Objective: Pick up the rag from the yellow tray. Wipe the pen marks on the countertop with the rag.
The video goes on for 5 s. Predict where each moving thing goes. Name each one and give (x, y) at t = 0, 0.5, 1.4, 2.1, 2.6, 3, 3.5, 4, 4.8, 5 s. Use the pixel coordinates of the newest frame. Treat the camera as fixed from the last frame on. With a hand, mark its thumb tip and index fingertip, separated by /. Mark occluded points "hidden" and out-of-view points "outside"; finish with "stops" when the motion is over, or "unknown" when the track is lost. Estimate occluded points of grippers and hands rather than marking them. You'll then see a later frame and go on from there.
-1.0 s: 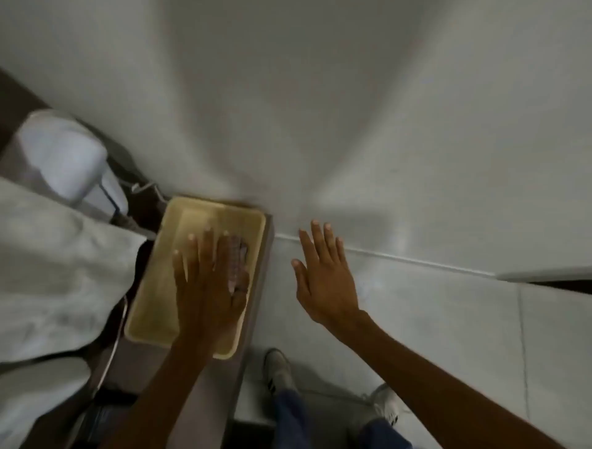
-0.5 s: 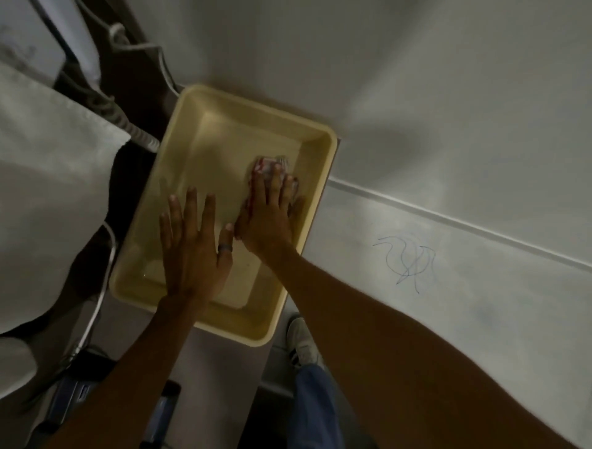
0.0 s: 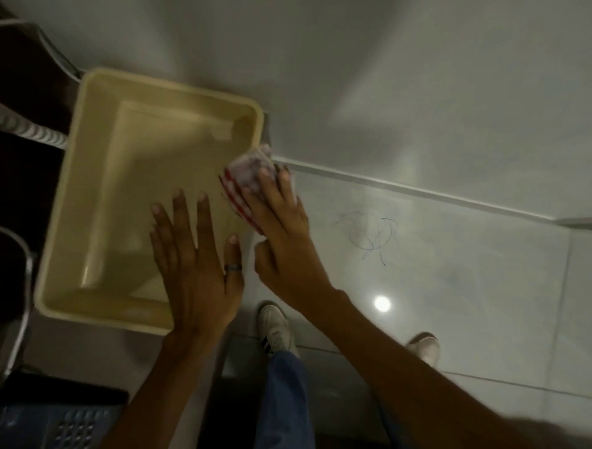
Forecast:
red and white checkered rag: (256, 185) (411, 272) (393, 239) (390, 239) (403, 243) (383, 231) (365, 226) (353, 230) (364, 249) (376, 253)
left hand: (229, 233)/(193, 196) (361, 277)/(350, 250) (337, 256)/(329, 237) stops
right hand: (267, 238)/(256, 183) (400, 294)/(409, 265) (383, 225)/(392, 210) (374, 230)/(384, 211) (393, 232)/(397, 215) (372, 218)/(382, 202) (348, 211)/(355, 194) (337, 220)/(341, 201) (349, 247)/(346, 229) (363, 243)/(370, 226)

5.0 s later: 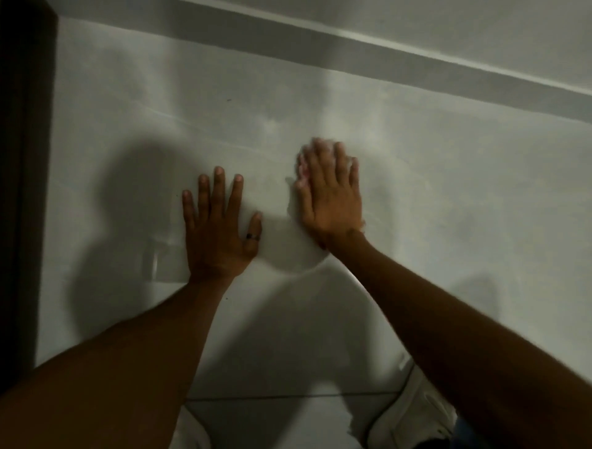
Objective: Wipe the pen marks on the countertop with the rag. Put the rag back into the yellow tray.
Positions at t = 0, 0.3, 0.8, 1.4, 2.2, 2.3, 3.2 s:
red and white checkered rag: (326, 193) (349, 168) (301, 126) (350, 170) (201, 236) (199, 233) hidden
left hand: (254, 212)/(231, 174) (252, 212)/(229, 173) (254, 213)/(231, 175) (251, 213)/(230, 176) (199, 282)/(179, 249) (204, 285)/(184, 250) unknown
right hand: (301, 179)/(312, 144) (325, 173)/(309, 150) (289, 93)/(317, 72) (335, 162)/(339, 125) (257, 241)/(272, 218) (229, 241)/(241, 204) unknown

